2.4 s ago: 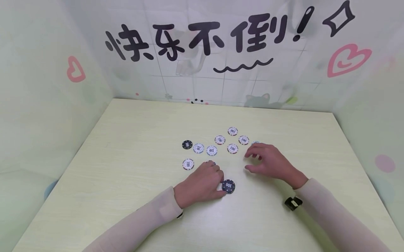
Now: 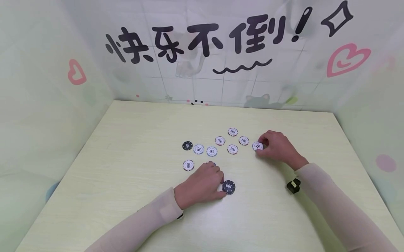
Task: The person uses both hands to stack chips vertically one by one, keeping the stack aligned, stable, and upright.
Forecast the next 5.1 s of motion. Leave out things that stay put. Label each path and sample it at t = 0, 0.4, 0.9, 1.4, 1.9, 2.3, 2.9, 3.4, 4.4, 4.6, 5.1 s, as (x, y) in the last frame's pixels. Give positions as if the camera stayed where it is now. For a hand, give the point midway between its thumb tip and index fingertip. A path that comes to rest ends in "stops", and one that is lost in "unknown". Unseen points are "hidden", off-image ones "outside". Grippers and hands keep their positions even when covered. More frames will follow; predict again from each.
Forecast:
white 10 poker chip: (258, 146) (258, 146) (257, 148) (257, 150) (255, 153) (252, 156) (247, 163) (241, 170) (233, 183) (231, 185) (229, 185)
right hand: (252, 148) (253, 148) (252, 150) (252, 152) (250, 155) (247, 158) (242, 165) (237, 172) (228, 184) (226, 186) (225, 187)

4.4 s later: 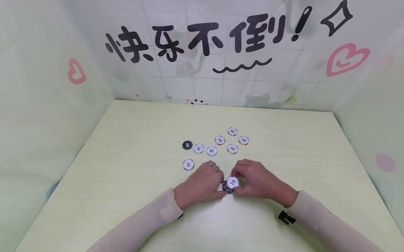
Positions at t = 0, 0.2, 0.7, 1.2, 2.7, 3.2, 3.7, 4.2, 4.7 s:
left hand: (217, 188) (217, 188) (217, 188) (216, 188) (204, 182) (204, 167) (203, 166) (202, 168) (200, 171)

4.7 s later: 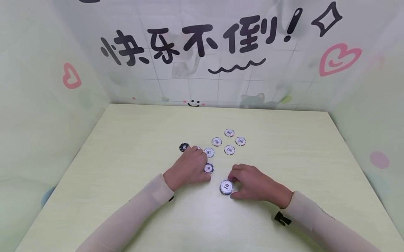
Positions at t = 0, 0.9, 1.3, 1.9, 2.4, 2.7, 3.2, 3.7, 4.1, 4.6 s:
blue-rimmed 10 poker chip: (208, 168) (209, 169) (211, 170) (215, 174) (219, 178) (222, 182) (225, 184) (224, 182) stops
left hand: (198, 171) (201, 170) (202, 171) (208, 175) (212, 179) (214, 182) (217, 185) (216, 181) stops

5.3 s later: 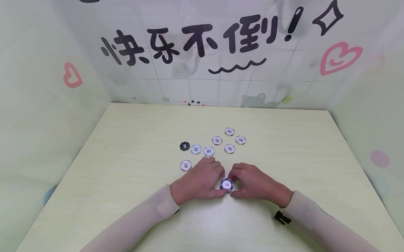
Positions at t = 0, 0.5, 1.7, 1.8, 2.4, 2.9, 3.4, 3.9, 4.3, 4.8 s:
white 100 poker chip: (186, 165) (186, 165) (186, 165) (186, 165) (186, 162) (187, 164) (188, 163) (191, 161) (196, 161) (201, 162)
left hand: (218, 183) (212, 180) (187, 162) (185, 161) (179, 163) (177, 166) (179, 165) (184, 162) (189, 162) (195, 162)

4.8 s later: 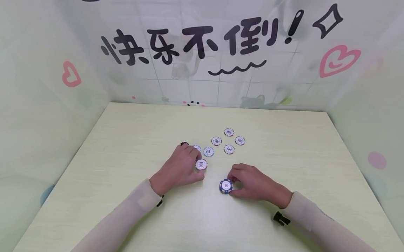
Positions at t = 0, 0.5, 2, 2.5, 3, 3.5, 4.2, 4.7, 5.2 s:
white 100 poker chip: (201, 165) (209, 168) (226, 185) stops
left hand: (194, 165) (202, 170) (219, 184) (220, 185) (220, 184) (216, 178) (202, 162) (193, 153) (184, 146)

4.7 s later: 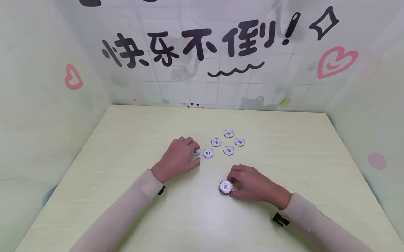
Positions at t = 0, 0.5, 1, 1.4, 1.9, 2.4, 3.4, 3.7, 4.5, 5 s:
black 100 poker chip: (184, 147) (184, 147) (185, 147) (185, 147) (185, 148) (185, 147) (194, 154) (198, 156) (210, 169) (215, 172)
left hand: (192, 154) (183, 147) (179, 147) (177, 148) (176, 152) (176, 152) (187, 155) (192, 158) (203, 169) (210, 174)

